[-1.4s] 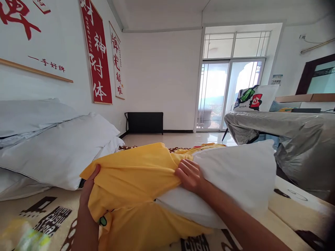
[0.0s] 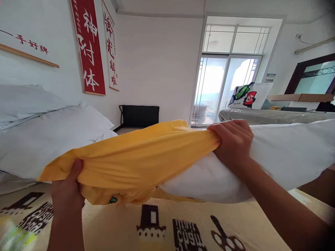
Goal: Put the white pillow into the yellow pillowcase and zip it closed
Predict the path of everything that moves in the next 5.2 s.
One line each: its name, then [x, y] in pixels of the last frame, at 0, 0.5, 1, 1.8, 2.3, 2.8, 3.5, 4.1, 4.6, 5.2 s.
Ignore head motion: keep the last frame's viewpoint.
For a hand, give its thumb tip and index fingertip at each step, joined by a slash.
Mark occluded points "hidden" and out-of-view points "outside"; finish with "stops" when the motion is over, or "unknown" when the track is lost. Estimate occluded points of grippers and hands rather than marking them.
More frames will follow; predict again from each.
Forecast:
white pillow with navy stripe: [202, 171] [202, 190] [208, 194] [180, 216] [176, 207] [187, 220] stops
yellow bunny pillowcase: [136, 162] [145, 171] [129, 162] [157, 162] [161, 160] [173, 165] [173, 169] [176, 168] [175, 180] [175, 175]
left hand: [83, 159]/[72, 155] [102, 166]/[78, 158] [178, 201]/[177, 180] [136, 185]/[136, 188] unknown
right hand: [217, 134]/[209, 134] [209, 163]/[205, 159] [206, 153]/[201, 152] [191, 161]/[192, 146] [192, 170]/[188, 171] [171, 191]/[165, 194] [207, 178]/[195, 170] [208, 187]/[201, 178] [213, 178]/[203, 173] [213, 193]/[200, 189]

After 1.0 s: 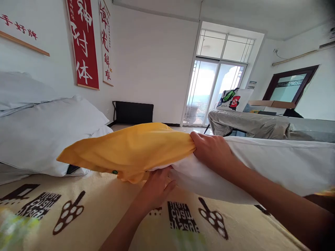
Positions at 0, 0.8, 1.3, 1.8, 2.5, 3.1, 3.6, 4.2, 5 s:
white pillow with navy stripe: [199, 171] [175, 193] [171, 189] [182, 195] stops
yellow bunny pillowcase: [133, 150] [155, 153] [158, 152] [169, 155] [170, 158] [173, 157] [172, 166] [171, 162] [170, 163]
left hand: [175, 180]/[174, 165] [136, 172]/[136, 176] unknown
right hand: [199, 142]/[195, 142] [184, 152]/[185, 139] [185, 160]/[181, 161] [169, 175]/[163, 177] [197, 166]/[188, 159] [198, 171]/[192, 164] [202, 165]/[194, 160] [202, 176]/[191, 174] [192, 177]/[187, 180]

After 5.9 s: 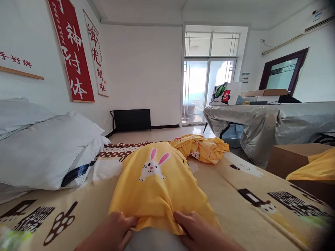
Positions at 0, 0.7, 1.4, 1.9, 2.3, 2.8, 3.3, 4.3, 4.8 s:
yellow bunny pillowcase: [157, 187] [155, 179] [155, 180] [157, 180] [155, 182] [155, 182] [155, 177] [153, 169] [152, 166]
left hand: [126, 230]/[132, 233] [134, 167]/[132, 173] [125, 166]/[118, 175] unknown
right hand: [188, 234]/[179, 231] [176, 164]/[176, 169] [175, 172]/[182, 177] [191, 170]/[195, 174] [172, 168]/[170, 163] [174, 165]/[174, 169] [177, 162]/[179, 167] [175, 171]/[172, 171] [166, 172]/[159, 169]

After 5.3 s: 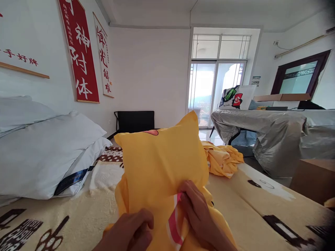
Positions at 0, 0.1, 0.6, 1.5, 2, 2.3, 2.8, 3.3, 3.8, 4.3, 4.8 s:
yellow bunny pillowcase: [162, 183] [164, 183] [165, 181] [167, 188] [164, 194] [162, 195] [163, 201] [165, 208] [161, 193] [156, 180] [157, 190]
left hand: [147, 224]/[150, 221] [144, 219]/[151, 206] [148, 197]/[153, 189] [155, 210]/[156, 215] [162, 229]/[160, 229] [160, 227]/[157, 232] [149, 213]/[143, 221] [139, 141]/[137, 138] [138, 132]/[121, 139] [138, 130]/[132, 136] [147, 179]/[146, 169]
right hand: [183, 194]/[181, 200] [179, 196]/[177, 204] [179, 214]/[181, 226] [180, 203]/[180, 208] [174, 144]/[173, 137] [182, 138]/[190, 142] [182, 157]/[188, 155] [196, 164]/[196, 161] [205, 125]/[215, 133] [166, 154]/[163, 138] [169, 192]/[161, 184]

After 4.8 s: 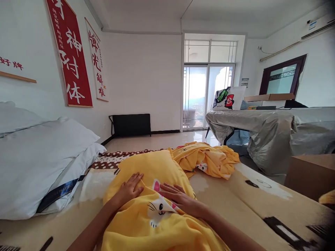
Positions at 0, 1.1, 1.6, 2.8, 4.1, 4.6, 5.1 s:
white pillow with navy stripe: [99, 241] [156, 236] [156, 236] [156, 236] [151, 185] [164, 191] [165, 207]
yellow bunny pillowcase: [154, 199] [157, 194] [160, 173] [158, 174] [154, 169] stops
left hand: [143, 186]/[143, 175] [87, 242]/[102, 230] [102, 153]/[102, 155] [128, 177]/[125, 182] [90, 196]/[91, 193] [106, 189]/[116, 190] [145, 207]/[147, 225]
right hand: [167, 200]/[158, 191] [226, 212]/[225, 216] [213, 145]/[211, 148] [196, 179]/[190, 186] [202, 190]/[195, 173] [211, 176]/[206, 178] unknown

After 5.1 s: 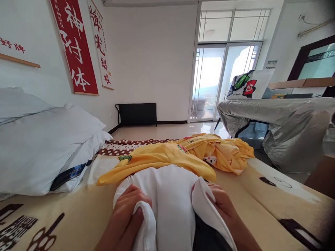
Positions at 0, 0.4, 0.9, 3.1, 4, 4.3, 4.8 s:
white pillow with navy stripe: [167, 199] [161, 195] [159, 196] [161, 197] [154, 218] [152, 218] [160, 216]
left hand: [145, 206]/[146, 224] [160, 214]/[167, 223] [173, 235]/[153, 228] [150, 217]/[138, 242] unknown

